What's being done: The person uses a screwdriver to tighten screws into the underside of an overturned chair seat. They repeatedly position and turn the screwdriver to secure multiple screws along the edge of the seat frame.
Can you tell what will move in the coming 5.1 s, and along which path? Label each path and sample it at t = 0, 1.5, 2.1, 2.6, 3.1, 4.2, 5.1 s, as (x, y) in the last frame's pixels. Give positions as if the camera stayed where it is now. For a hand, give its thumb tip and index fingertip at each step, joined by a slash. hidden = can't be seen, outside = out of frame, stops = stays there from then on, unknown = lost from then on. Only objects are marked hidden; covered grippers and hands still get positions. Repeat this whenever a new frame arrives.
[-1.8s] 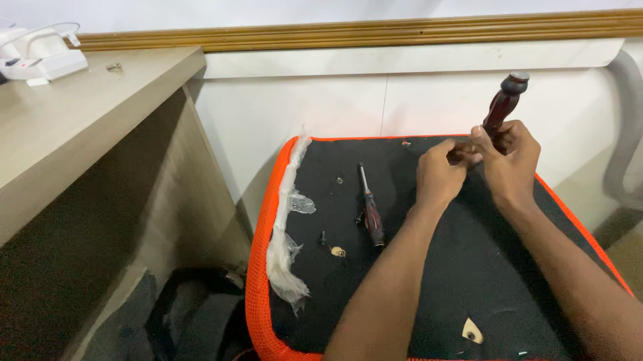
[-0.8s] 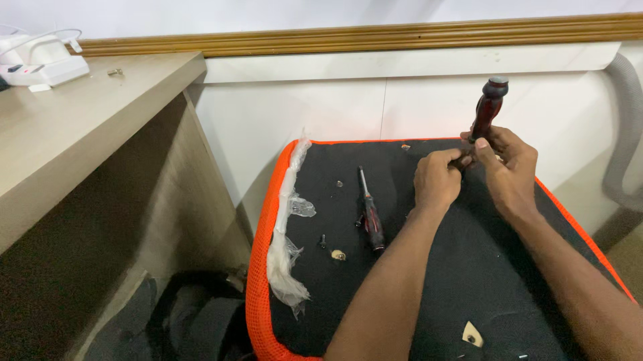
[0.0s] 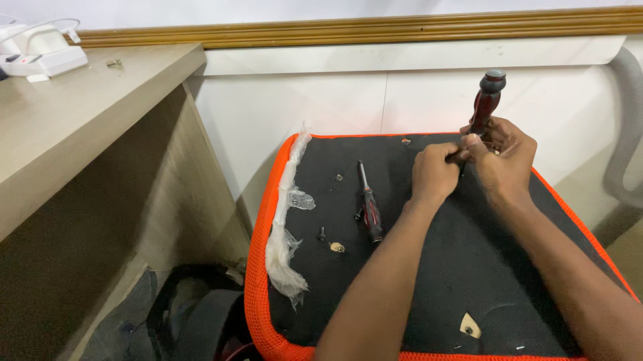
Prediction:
red and black screwdriver: (481, 115) (566, 144) (568, 140) (565, 136) (556, 136) (536, 107) (514, 96)
black screw: (454, 158) (483, 134) hidden hidden (474, 136) (466, 135) (461, 140)
left hand: (459, 155)/(464, 150) (489, 144)/(487, 139) (491, 138)/(493, 139) (487, 137)/(490, 136) (477, 137)/(474, 139) (467, 138)/(466, 137) (466, 140)/(460, 137)
right hand: (469, 138)/(470, 125) (543, 136)/(554, 137) (542, 130)/(553, 133) (539, 128)/(548, 130) (541, 125)/(542, 129) (517, 100)/(525, 102) (493, 95)/(504, 96)

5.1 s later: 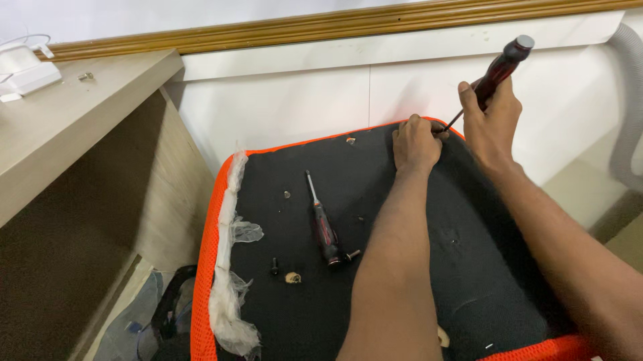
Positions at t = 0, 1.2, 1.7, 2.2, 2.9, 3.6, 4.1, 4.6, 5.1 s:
red and black screwdriver: (488, 85) (466, 64) (465, 68) (465, 69) (454, 70) (456, 71) (466, 71) (464, 72) (454, 72)
left hand: (444, 135)/(439, 131) (436, 138)/(408, 123) (431, 134)/(419, 123) (437, 126)/(447, 120) (437, 128)/(444, 124) (444, 123)/(445, 119) (444, 121)/(448, 120) (448, 121)/(452, 115) (442, 123)/(449, 117)
right hand: (465, 86)/(478, 86) (447, 68)/(452, 82) (446, 70)/(448, 89) (448, 75)/(450, 94) (451, 70)/(452, 71) (456, 73)/(446, 77) (454, 81)/(455, 72) (460, 77)/(450, 68) (450, 83)/(453, 79)

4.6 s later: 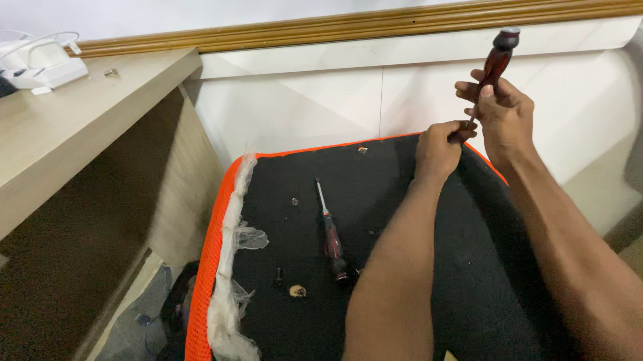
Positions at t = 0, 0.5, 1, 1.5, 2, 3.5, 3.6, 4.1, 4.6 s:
red and black screwdriver: (488, 80) (477, 80) (490, 77) (490, 79) (531, 74) (518, 88) (520, 88) (520, 89) (516, 91)
left hand: (467, 131)/(472, 125) (461, 132)/(469, 126) (464, 134)/(472, 130) (460, 134)/(468, 129) (459, 143)/(466, 139) (472, 155)/(474, 146) (469, 156)/(473, 150) (458, 133)/(460, 129) (454, 146)/(464, 141)
right hand: (484, 86)/(473, 76) (472, 92)/(475, 87) (480, 87)/(477, 80) (476, 89)/(478, 83) (520, 77)/(511, 79) (510, 84)/(506, 98) (513, 83)/(508, 97) (513, 85)/(506, 95) (508, 88)/(503, 100)

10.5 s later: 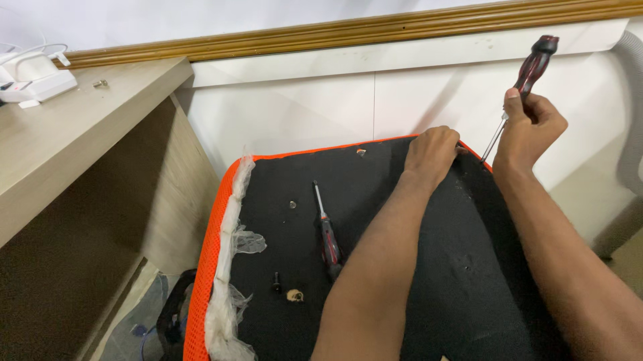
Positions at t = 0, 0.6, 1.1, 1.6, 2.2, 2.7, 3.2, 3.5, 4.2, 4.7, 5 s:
red and black screwdriver: (518, 93) (505, 78) (491, 83) (481, 83) (477, 80) (460, 93) (465, 96) (520, 80) (524, 85) stops
black screw: (458, 148) (455, 145) (455, 143) (455, 142) (456, 136) (460, 140) (448, 133) (452, 143) (454, 143) stops
left hand: (458, 151)/(449, 147) (452, 148)/(457, 143) (456, 145)/(457, 140) (459, 145)/(459, 142) (462, 131)/(459, 130) (469, 136)/(463, 135) (456, 137)/(452, 135) (449, 146)/(454, 138) (454, 150)/(444, 145) (449, 137)/(452, 135) (455, 144)/(458, 141)
right hand: (510, 92)/(509, 98) (492, 81)/(493, 83) (477, 86)/(483, 86) (472, 89)/(476, 86) (466, 90)/(471, 82) (470, 91)/(464, 81) (449, 106)/(448, 100) (499, 79)/(493, 83) (505, 81)/(497, 87) stops

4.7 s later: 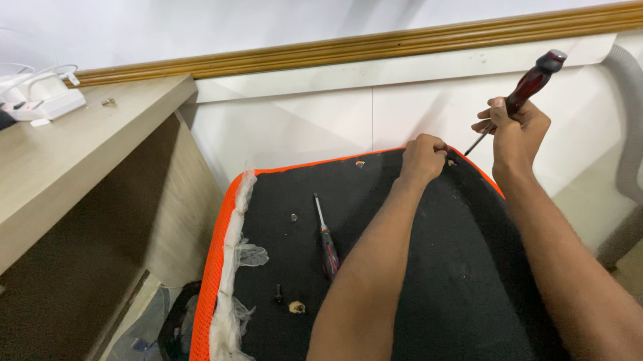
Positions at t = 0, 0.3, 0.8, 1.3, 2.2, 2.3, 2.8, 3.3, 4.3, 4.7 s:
left hand: (444, 152)/(447, 150) (449, 159)/(452, 157) (447, 158)/(451, 158) (449, 157)/(456, 155) (446, 157)/(451, 155) (447, 160)/(451, 155) (451, 149)/(456, 151) (453, 149)/(458, 147) (452, 152)/(455, 153) (456, 152)/(459, 155)

